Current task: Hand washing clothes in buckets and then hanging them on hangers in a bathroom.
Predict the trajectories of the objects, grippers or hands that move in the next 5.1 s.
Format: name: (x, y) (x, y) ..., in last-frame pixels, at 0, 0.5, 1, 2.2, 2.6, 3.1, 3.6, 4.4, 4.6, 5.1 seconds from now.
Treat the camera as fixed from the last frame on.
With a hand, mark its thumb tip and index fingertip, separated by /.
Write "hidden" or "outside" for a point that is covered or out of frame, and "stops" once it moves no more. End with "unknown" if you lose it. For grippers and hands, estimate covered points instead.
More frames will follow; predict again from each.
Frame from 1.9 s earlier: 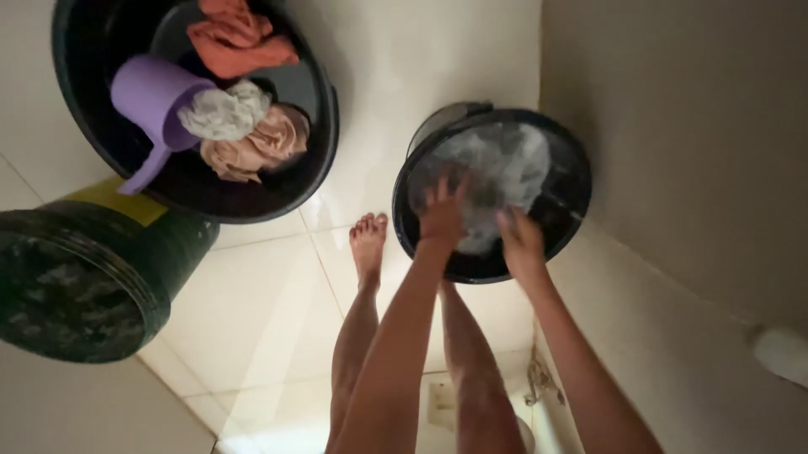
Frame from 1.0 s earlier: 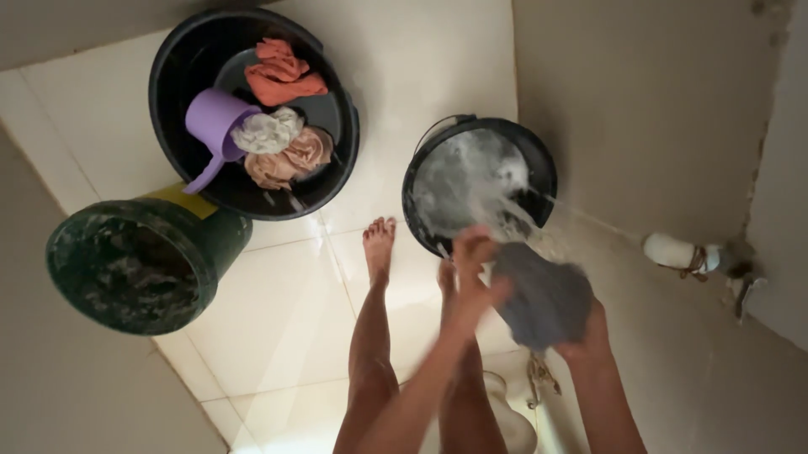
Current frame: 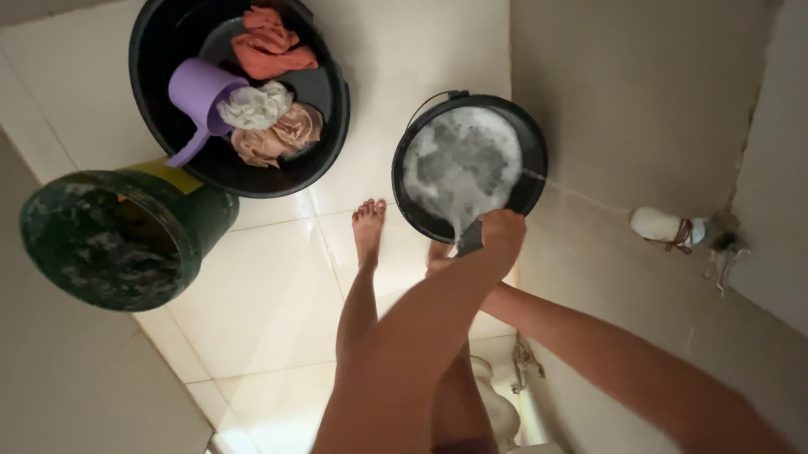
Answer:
grey garment: (470, 238) (450, 244) (391, 274) (285, 222) (277, 215) (263, 218) (249, 247) (265, 272) (233, 302) outside
white garment: (255, 106) (255, 106) (255, 106) (255, 106) (274, 97) (239, 102) (235, 119) (306, 135) (274, 171) outside
peach camisole: (278, 136) (278, 136) (278, 136) (278, 136) (278, 136) (278, 136) (278, 136) (269, 134) (231, 171) outside
left hand: (508, 236)/(508, 229) (487, 218)/(482, 215) (389, 208)/(387, 197) (268, 223)/(270, 214) (266, 217)/(258, 215) (258, 216)/(250, 222) (241, 239)/(244, 251) (255, 262)/(260, 271) (215, 293)/(209, 294) outside
right hand: (461, 303)/(459, 306) (417, 301)/(424, 300) (412, 322)/(388, 311) (292, 136)/(264, 126) (296, 100)/(296, 103) (270, 133)/(263, 127) (255, 123)/(252, 115) (282, 140)/(280, 129) (244, 162)/(236, 146) outside

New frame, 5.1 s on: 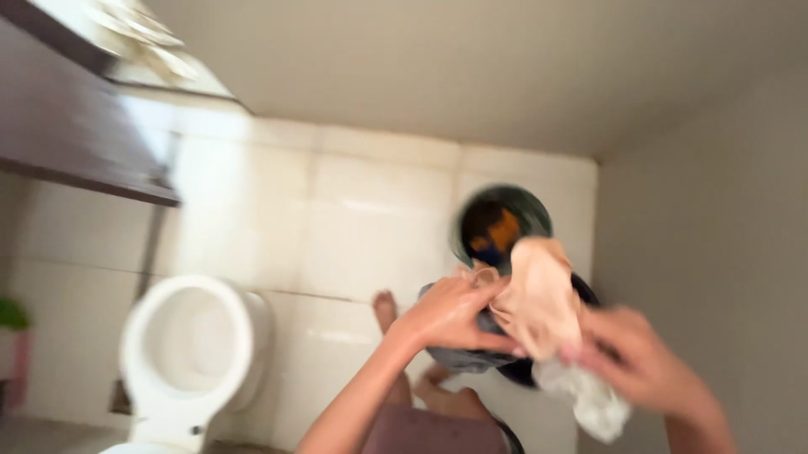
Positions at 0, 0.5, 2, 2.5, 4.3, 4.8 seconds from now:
grey garment: (465, 347) (30, 204) outside outside outside outside
white garment: (588, 397) (337, 157) outside outside hidden outside
peach camisole: (537, 296) (41, 55) outside outside outside outside
left hand: (516, 352)/(510, 281) outside outside outside outside outside
right hand: (573, 356)/(569, 349) (249, 99)/(220, 17) outside outside unknown

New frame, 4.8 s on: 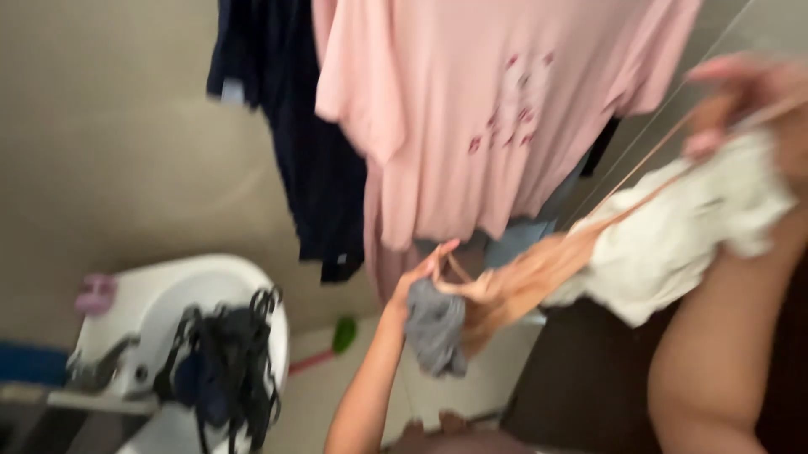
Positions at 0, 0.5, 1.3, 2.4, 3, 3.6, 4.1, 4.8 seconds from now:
grey garment: (436, 327) (460, 312) (437, 303) (356, 310) (351, 330) (354, 322) (308, 119) outside
white garment: (675, 233) (571, 287) (539, 216) (611, 11) outside outside (515, 6) (493, 27)
peach camisole: (524, 280) (493, 302) (424, 240) (362, 281) (350, 288) (339, 277) (324, 261) (347, 196)
pink bear-print T-shirt: (486, 107) (486, 107) (486, 107) (485, 81) (483, 88) (495, 85) (524, 82) (539, 48)
left hand: (431, 259)/(452, 240) (478, 242)/(506, 209) (430, 229)/(456, 194) (333, 264)/(358, 227) (325, 282)/(348, 246) (337, 275)/(362, 239) outside outside
right hand: (743, 116)/(721, 107) (521, 216)/(513, 196) (486, 115)/(479, 112) outside outside outside outside outside

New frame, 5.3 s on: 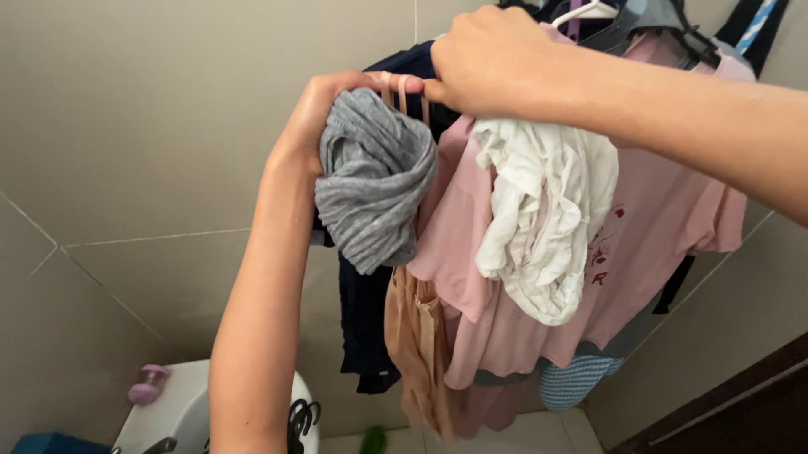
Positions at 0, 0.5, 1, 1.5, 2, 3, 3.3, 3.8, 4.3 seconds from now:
grey garment: (375, 177) (393, 175) (399, 210) (375, 268) (350, 410) (434, 438) (466, 434) outside outside
white garment: (547, 212) (544, 195) (532, 200) (520, 193) (523, 251) (531, 399) (530, 401) (490, 416) outside
peach camisole: (418, 347) (406, 340) (417, 356) (411, 296) stops
pink bear-print T-shirt: (600, 240) (592, 241) (590, 242) (557, 222) stops
left hand: (377, 82)/(408, 83) (403, 71)/(443, 91) (414, 112)/(443, 138) (378, 183)/(396, 199) (345, 326)/(342, 334) (466, 348)/(459, 338) (479, 344)/(463, 331) (417, 398)/(416, 376) outside
right hand: (430, 92)/(471, 78) (458, 93)/(464, 86) (470, 72)/(462, 73) (482, 52)/(492, 57) unknown

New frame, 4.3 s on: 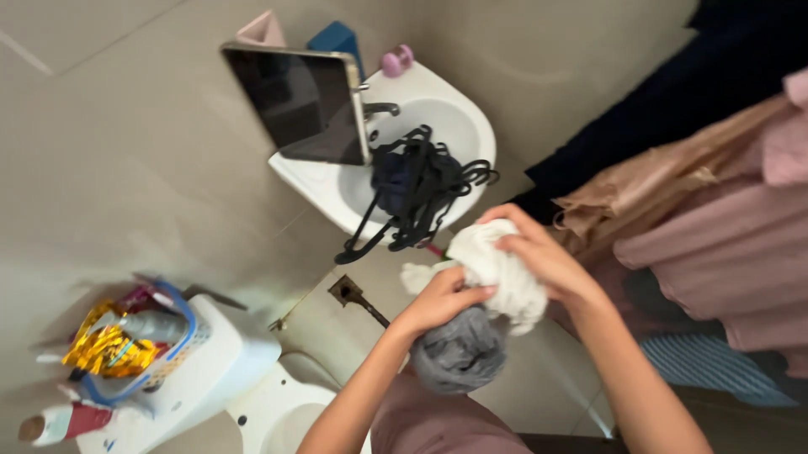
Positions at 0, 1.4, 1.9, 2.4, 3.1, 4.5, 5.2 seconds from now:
grey garment: (458, 352) hidden hidden hidden (398, 367) (367, 370) (364, 367)
white garment: (495, 271) hidden hidden hidden (419, 302) (379, 304) (376, 299)
right hand: (497, 244)/(483, 222) (511, 208)/(508, 198) outside outside (467, 200)/(455, 177) (420, 125)/(424, 92) (460, 191)/(460, 196)

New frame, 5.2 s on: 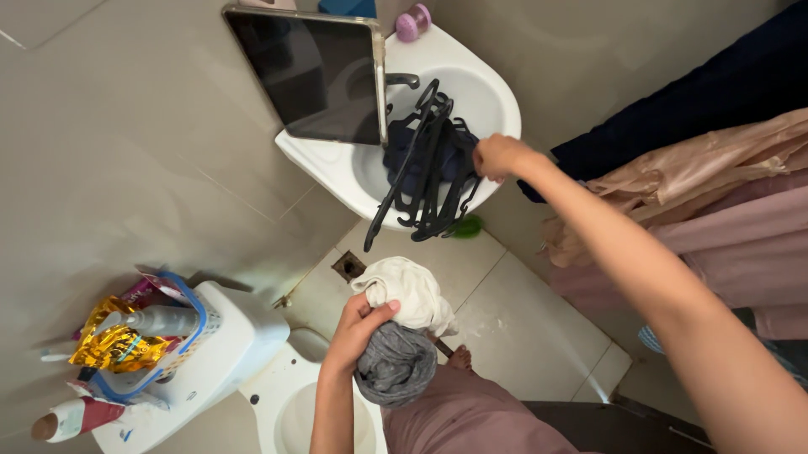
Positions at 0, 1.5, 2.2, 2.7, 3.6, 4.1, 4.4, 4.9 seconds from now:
grey garment: (395, 363) (394, 369) (401, 365) (405, 363) (417, 360) (465, 320) (475, 313) (459, 314)
white garment: (405, 291) (406, 300) (412, 294) (419, 295) (429, 292) (492, 273) (508, 269) (485, 264)
black plastic hanger: (462, 170) (500, 113) (511, 137) (506, 136) (489, 141) (476, 128) (490, 121) (528, 93)
left hand: (395, 304)/(404, 296) (394, 311)/(404, 302) (404, 305)/(415, 293) (408, 304)/(420, 293) (422, 299)/(432, 292) (480, 248)/(483, 250) (486, 249)/(493, 254) (462, 251)/(469, 258)
right hand: (486, 169)/(485, 175) (486, 103)/(480, 110) (498, 171)/(491, 145) (485, 149)/(491, 141) (494, 150)/(502, 153) (487, 155)/(493, 150) (489, 151)/(497, 148) (538, 139)/(547, 135)

